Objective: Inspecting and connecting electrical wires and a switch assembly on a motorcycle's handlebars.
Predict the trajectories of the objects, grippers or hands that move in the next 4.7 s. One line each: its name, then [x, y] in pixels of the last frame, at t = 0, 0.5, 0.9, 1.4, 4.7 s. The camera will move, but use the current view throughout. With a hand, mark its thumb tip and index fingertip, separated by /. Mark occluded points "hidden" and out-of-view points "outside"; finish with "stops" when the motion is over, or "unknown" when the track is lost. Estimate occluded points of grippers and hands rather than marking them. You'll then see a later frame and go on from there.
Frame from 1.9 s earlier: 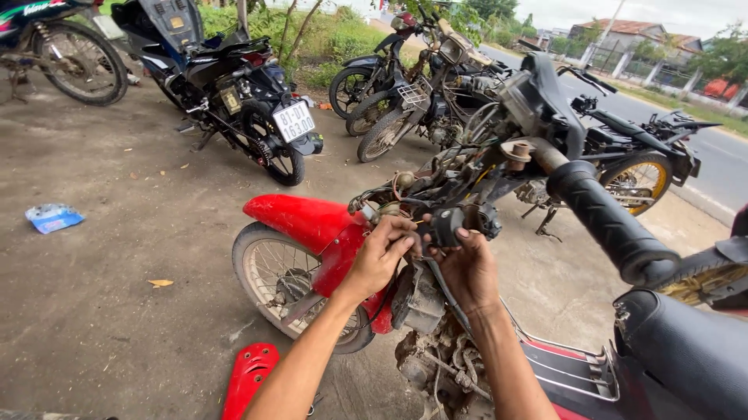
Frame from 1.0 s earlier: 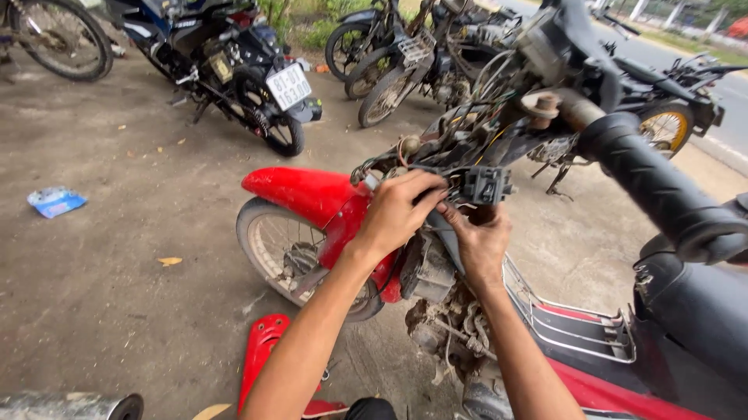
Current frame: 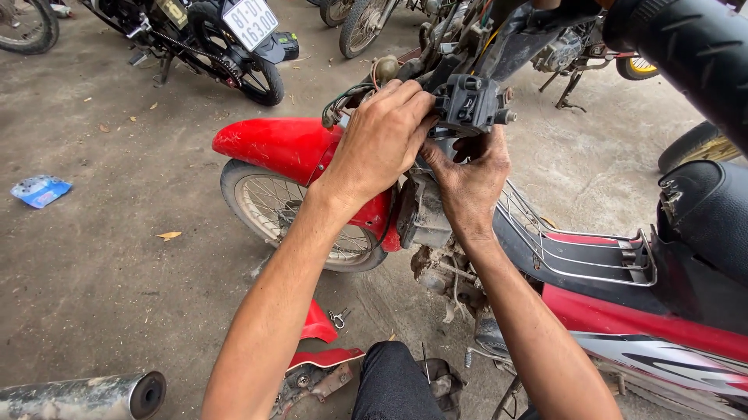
black switch housing: [467, 145] [471, 146] [472, 147] [467, 146] [455, 94]
left hand: [423, 122]/[429, 116] [423, 121]/[427, 111] [429, 119]/[431, 111] [417, 107]/[415, 106] [313, 376]/[303, 325]
right hand: [408, 132]/[458, 121] [417, 129]/[468, 118] [419, 130]/[469, 120] [413, 134]/[459, 114] [486, 123]/[482, 116]

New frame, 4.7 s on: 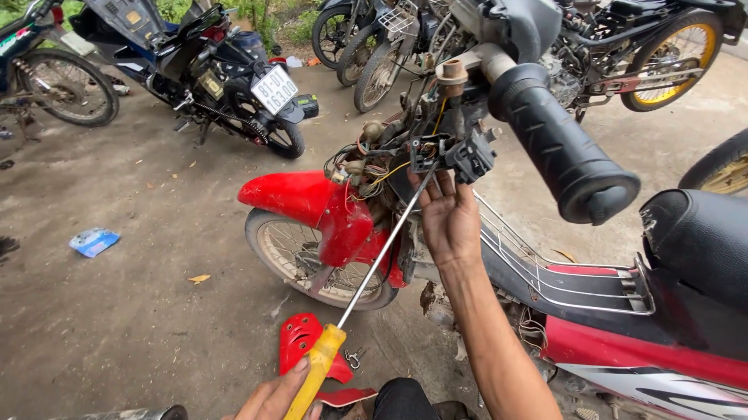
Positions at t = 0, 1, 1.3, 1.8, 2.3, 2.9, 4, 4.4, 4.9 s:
black switch housing: [429, 154] [432, 150] [435, 151] [438, 159] [431, 162] [429, 165] [431, 159] [425, 170] [417, 175]
yellow-handled screwdriver: [341, 324] [356, 296] [357, 293] [370, 285] [385, 315] [415, 303] [394, 267] [290, 274] [315, 194]
left hand: [315, 407]/[306, 357] [333, 363]/[327, 325] [333, 362]/[327, 320] [384, 407]/[405, 390] [435, 388]/[458, 337] [403, 314]/[427, 258] [427, 237]/[423, 206] [356, 231]/[351, 200] [335, 225]/[343, 202]
right hand: [458, 176]/[453, 170] [465, 151]/[456, 138] [468, 153]/[461, 140] [467, 159]/[462, 140] [423, 135]/[414, 122] [490, 216]/[478, 207] [460, 163]/[447, 164] [453, 169]/[445, 161] [442, 173]/[438, 162]

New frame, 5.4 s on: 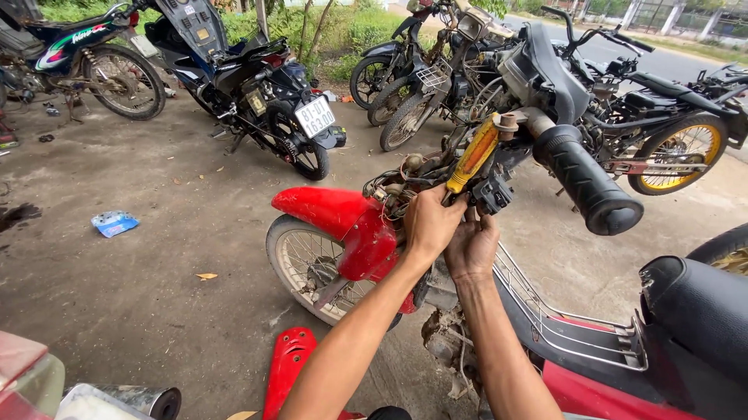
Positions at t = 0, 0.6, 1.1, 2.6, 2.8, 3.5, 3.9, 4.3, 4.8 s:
black switch housing: [470, 201] hidden hidden hidden [463, 207] [458, 213] [451, 210] [473, 209] [468, 208]
yellow-handled screwdriver: [464, 170] [464, 171] [470, 173] [470, 175] [456, 175] [401, 390] [385, 380] [320, 334] outside
left hand: [470, 201]/[466, 202] [468, 195]/[459, 193] [461, 198]/[457, 193] [460, 195]/[457, 187] [457, 198]/[457, 196] [422, 392]/[421, 397] [399, 383]/[394, 387] [331, 350]/[318, 321] outside
right hand: [483, 204]/[474, 191] [476, 202]/[465, 188] [473, 202]/[464, 190] [470, 200]/[464, 192] [470, 202]/[466, 194] [472, 215]/[452, 213] [483, 216]/[447, 210] [489, 212]/[461, 202] [493, 212]/[486, 208]

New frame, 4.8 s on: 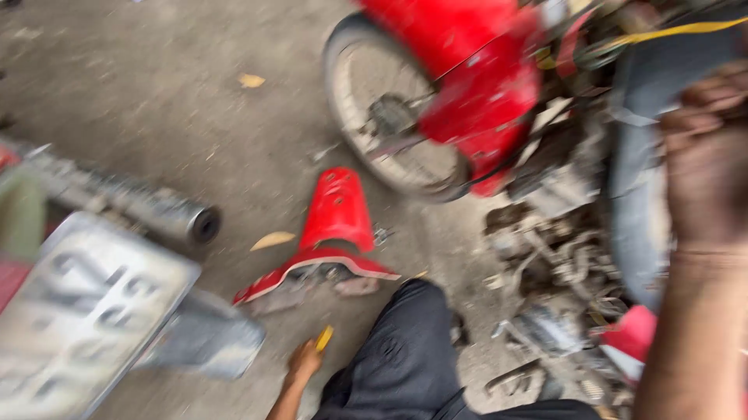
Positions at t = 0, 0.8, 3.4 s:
left hand: [328, 345]/[319, 341] [747, 112]/[719, 141] unknown
right hand: outside outside [265, 65]/[274, 88]

